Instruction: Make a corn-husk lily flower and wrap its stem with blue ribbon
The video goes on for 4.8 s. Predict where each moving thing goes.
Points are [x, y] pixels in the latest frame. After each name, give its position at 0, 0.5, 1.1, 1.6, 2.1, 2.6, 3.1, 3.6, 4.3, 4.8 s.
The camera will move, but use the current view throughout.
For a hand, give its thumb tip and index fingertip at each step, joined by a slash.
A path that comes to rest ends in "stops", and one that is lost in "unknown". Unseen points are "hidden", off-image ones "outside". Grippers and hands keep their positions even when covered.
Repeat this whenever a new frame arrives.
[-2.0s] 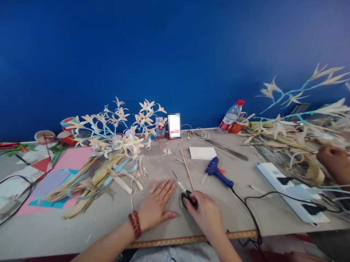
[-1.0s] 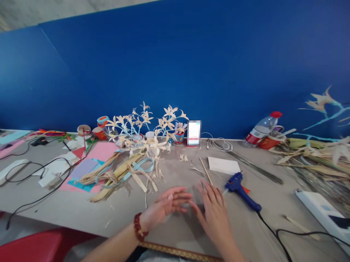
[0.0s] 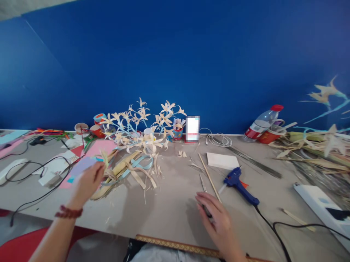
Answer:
wide pale green corn husk: [106, 166] [189, 192] [194, 195] [193, 190] [185, 186] [187, 189] [192, 192] [191, 190] [192, 192] [215, 187]
left hand: [109, 175]/[109, 174] [182, 207]/[181, 208] [179, 201]/[176, 202] [182, 204]/[182, 192] [183, 191]/[182, 191] [184, 195]/[185, 196] [186, 197]/[187, 200] [184, 197]/[185, 205] [180, 196]/[182, 201] [152, 204]/[154, 207]
right hand: [201, 209]/[195, 201] [186, 205]/[188, 208] [200, 193]/[202, 198] [194, 193]/[198, 197] [189, 200]/[190, 196] [190, 201]/[193, 202] [192, 201]/[196, 205] [189, 200]/[193, 203] [189, 201]/[186, 198] [216, 199]/[219, 202]

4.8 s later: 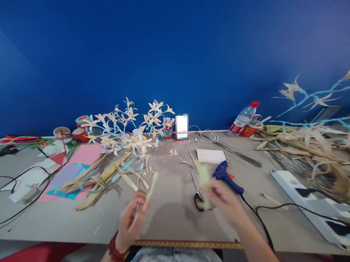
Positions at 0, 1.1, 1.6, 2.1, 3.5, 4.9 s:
wide pale green corn husk: [205, 182] [124, 173] stops
thin corn husk strip: [151, 191] [173, 197] [183, 191] [182, 196] [177, 194] [179, 199]
left hand: [144, 206]/[146, 209] [164, 197]/[169, 207] [178, 191]/[176, 201] [180, 197]/[178, 203] [162, 183]/[156, 202] [169, 196]/[168, 206]
right hand: [206, 193]/[209, 195] [176, 188]/[180, 194] [187, 190]/[187, 190] [185, 192]/[186, 196] [195, 195]/[195, 199] [189, 200]/[193, 208]

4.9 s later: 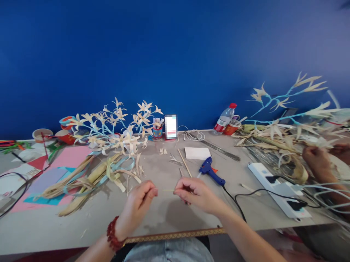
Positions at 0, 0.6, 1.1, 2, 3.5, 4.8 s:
thin corn husk strip: [166, 191] [154, 189] [171, 201] [164, 174] [165, 180] [166, 179]
left hand: [156, 189]/[156, 199] [122, 184]/[115, 200] [161, 203]/[167, 198] [165, 176]/[164, 175] [165, 177]/[164, 178] [164, 175]/[163, 180]
right hand: [175, 191]/[178, 198] [180, 192]/[188, 196] [174, 208]/[184, 203] [168, 178]/[167, 181] [169, 179]/[167, 180] [171, 180]/[169, 181]

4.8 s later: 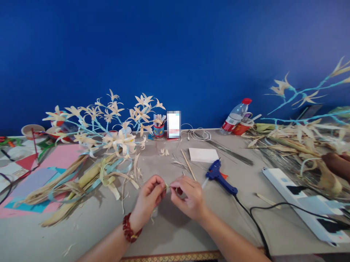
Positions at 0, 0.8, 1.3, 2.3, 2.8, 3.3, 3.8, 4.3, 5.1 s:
left hand: [165, 183]/[163, 189] [168, 188]/[166, 191] [165, 186]/[164, 191] [165, 183]/[164, 189] [163, 190]/[169, 188] [165, 186]/[166, 186] stops
right hand: [173, 189]/[170, 191] [172, 189]/[170, 191] [176, 184]/[175, 186] [173, 187]/[167, 185] [175, 182]/[178, 185] [170, 189]/[170, 190] [167, 192]/[166, 186] [171, 189]/[169, 189] [172, 190]/[169, 188]

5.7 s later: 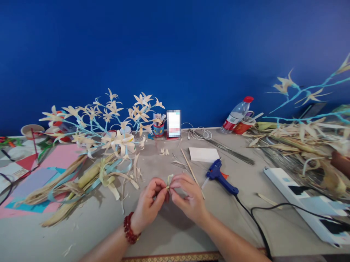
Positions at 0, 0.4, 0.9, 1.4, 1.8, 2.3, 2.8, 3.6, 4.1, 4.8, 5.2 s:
right hand: [173, 189]/[170, 191] [173, 188]/[172, 191] [173, 188]/[170, 188] [171, 188]/[169, 189] [173, 190]/[170, 193] [172, 191]/[169, 195] [172, 191]/[168, 191] [173, 189]/[172, 190] [170, 189]/[167, 186] [174, 189]/[168, 184] [172, 190]/[164, 185]

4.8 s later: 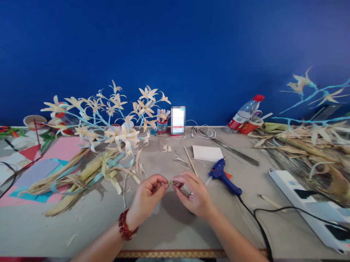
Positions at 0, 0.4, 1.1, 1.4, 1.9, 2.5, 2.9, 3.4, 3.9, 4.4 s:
left hand: [168, 184]/[168, 186] [169, 184]/[170, 187] [165, 182]/[165, 186] [168, 185]/[167, 190] [167, 183]/[166, 189] [167, 188]/[174, 183] [166, 187]/[172, 184] [165, 186]/[170, 185] [165, 185]/[167, 186] [168, 183]/[170, 188]
right hand: [178, 187]/[172, 182] [176, 188]/[168, 183] [177, 185]/[175, 186] [175, 189]/[172, 182] [176, 189]/[174, 185] [175, 187]/[175, 191] [175, 187]/[175, 191] [175, 187]/[175, 191] [176, 189]/[176, 190] [176, 187]/[173, 186]

